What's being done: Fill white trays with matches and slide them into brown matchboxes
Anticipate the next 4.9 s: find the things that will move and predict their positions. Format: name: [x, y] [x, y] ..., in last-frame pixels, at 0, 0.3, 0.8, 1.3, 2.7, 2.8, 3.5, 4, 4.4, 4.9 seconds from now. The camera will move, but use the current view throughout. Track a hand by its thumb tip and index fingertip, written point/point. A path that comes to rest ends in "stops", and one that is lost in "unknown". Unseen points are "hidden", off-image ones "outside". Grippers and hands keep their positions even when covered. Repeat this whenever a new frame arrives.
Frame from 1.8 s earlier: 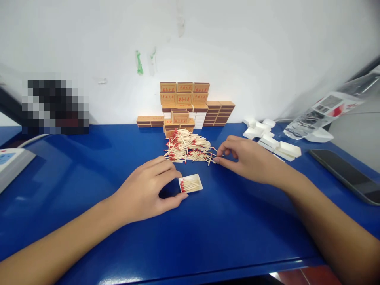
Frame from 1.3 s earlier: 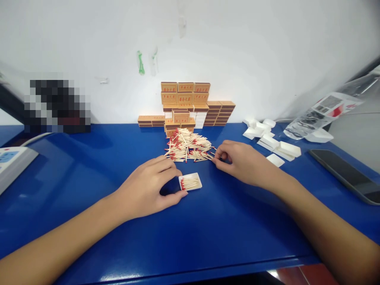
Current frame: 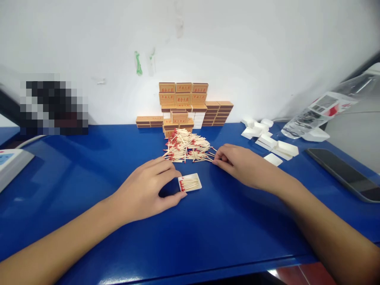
red-tipped match: [210, 160] [196, 166] [186, 185] [185, 185] hidden hidden hidden hidden hidden hidden
red-tipped match: [217, 151] [217, 151] [217, 151] [217, 151] [217, 151] [217, 151] [215, 149] [199, 165] [187, 183] hidden
right hand: [216, 160]/[219, 165] [206, 167]/[209, 170] [195, 177]/[199, 182] [202, 175]/[201, 179] [185, 186]/[188, 190] [186, 185]/[190, 188] [217, 153]/[220, 152] [203, 163]/[206, 167] [189, 184]/[190, 185] [190, 183]/[194, 184]

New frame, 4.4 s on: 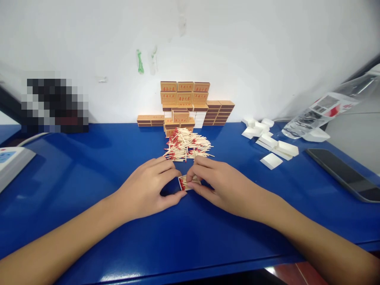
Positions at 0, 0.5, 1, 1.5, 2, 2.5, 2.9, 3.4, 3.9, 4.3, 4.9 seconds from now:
white match tray: [188, 183] [190, 185] [192, 177] [186, 175] [190, 181] [191, 182] [190, 182] [189, 180] stops
red-tipped match: hidden hidden [205, 154] [209, 151] [197, 165] hidden hidden hidden hidden hidden hidden
small bunch of matches: hidden hidden hidden hidden hidden hidden [200, 153] [206, 149] [213, 146] [194, 164] [188, 175]
left hand: [183, 190]/[180, 182] [184, 193]/[182, 183] [183, 185]/[183, 175] [180, 183]/[179, 173] [184, 188]/[185, 177] [183, 189]/[184, 179] [182, 189]/[184, 178] [182, 188]/[182, 177] stops
right hand: [190, 183]/[190, 184] [191, 182]/[195, 184] [211, 156]/[212, 156] [215, 152]/[216, 154] [202, 167]/[200, 170] [196, 159]/[202, 155] [201, 157]/[204, 160] [213, 150]/[216, 154] [214, 148]/[218, 151] [197, 167]/[201, 172] [191, 178]/[196, 181]

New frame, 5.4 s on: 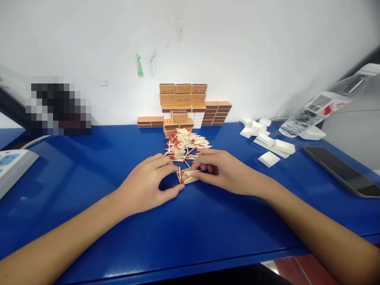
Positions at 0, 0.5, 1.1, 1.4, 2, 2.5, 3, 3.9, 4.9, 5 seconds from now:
red-tipped match: [187, 164] [187, 164] [187, 164] [187, 164] [187, 164] [187, 164] [187, 164] hidden [190, 168] [189, 177]
right hand: [194, 174]/[195, 176] [192, 175]/[191, 176] [193, 173]/[195, 176] [195, 173]/[195, 175] [193, 174]/[197, 178] [189, 173]/[187, 174] [193, 173]/[193, 173] [192, 178]/[190, 180] [195, 168]/[198, 171] [192, 174]/[196, 177]

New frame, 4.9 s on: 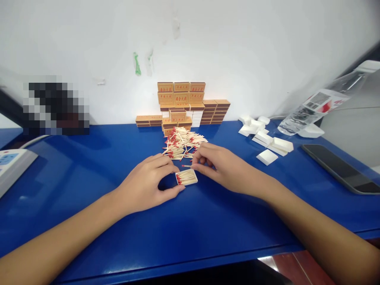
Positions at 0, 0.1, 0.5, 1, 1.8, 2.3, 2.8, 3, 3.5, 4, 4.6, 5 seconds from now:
red-tipped match: [188, 166] [186, 176] hidden hidden hidden hidden hidden hidden hidden hidden hidden hidden
right hand: [193, 166]/[196, 169] [190, 172]/[194, 175] [188, 180]/[189, 180] [193, 178]/[194, 183] [190, 179]/[192, 181] [191, 181]/[190, 183] [192, 178]/[190, 180] [192, 177]/[190, 179] [192, 182]/[196, 182] [191, 180]/[191, 180] stops

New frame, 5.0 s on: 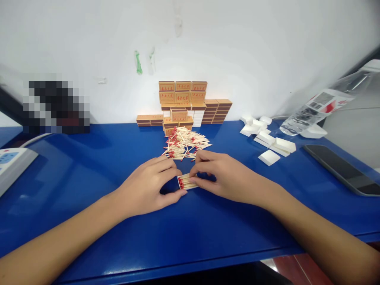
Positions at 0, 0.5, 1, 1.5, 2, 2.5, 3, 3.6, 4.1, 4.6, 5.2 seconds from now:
red-tipped match: hidden hidden hidden hidden hidden hidden hidden hidden [206, 164] [228, 205] [228, 205]
right hand: [193, 179]/[191, 180] [193, 177]/[192, 179] [205, 157]/[203, 160] [201, 160]/[200, 160] [203, 161]/[207, 163] [208, 159]/[211, 162] [203, 161]/[207, 164] [206, 161]/[209, 162] [212, 162]/[216, 165] [215, 173]/[216, 170] [218, 196]/[222, 190]

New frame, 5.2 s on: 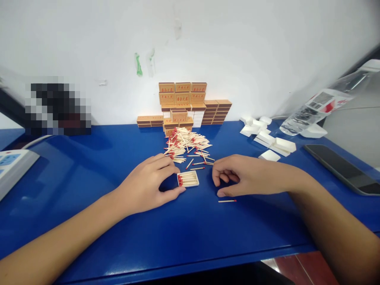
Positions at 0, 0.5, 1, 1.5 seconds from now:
right hand: [219, 197]/[223, 191] [218, 195]/[225, 193] [211, 156]/[209, 154] [213, 162]/[215, 162]

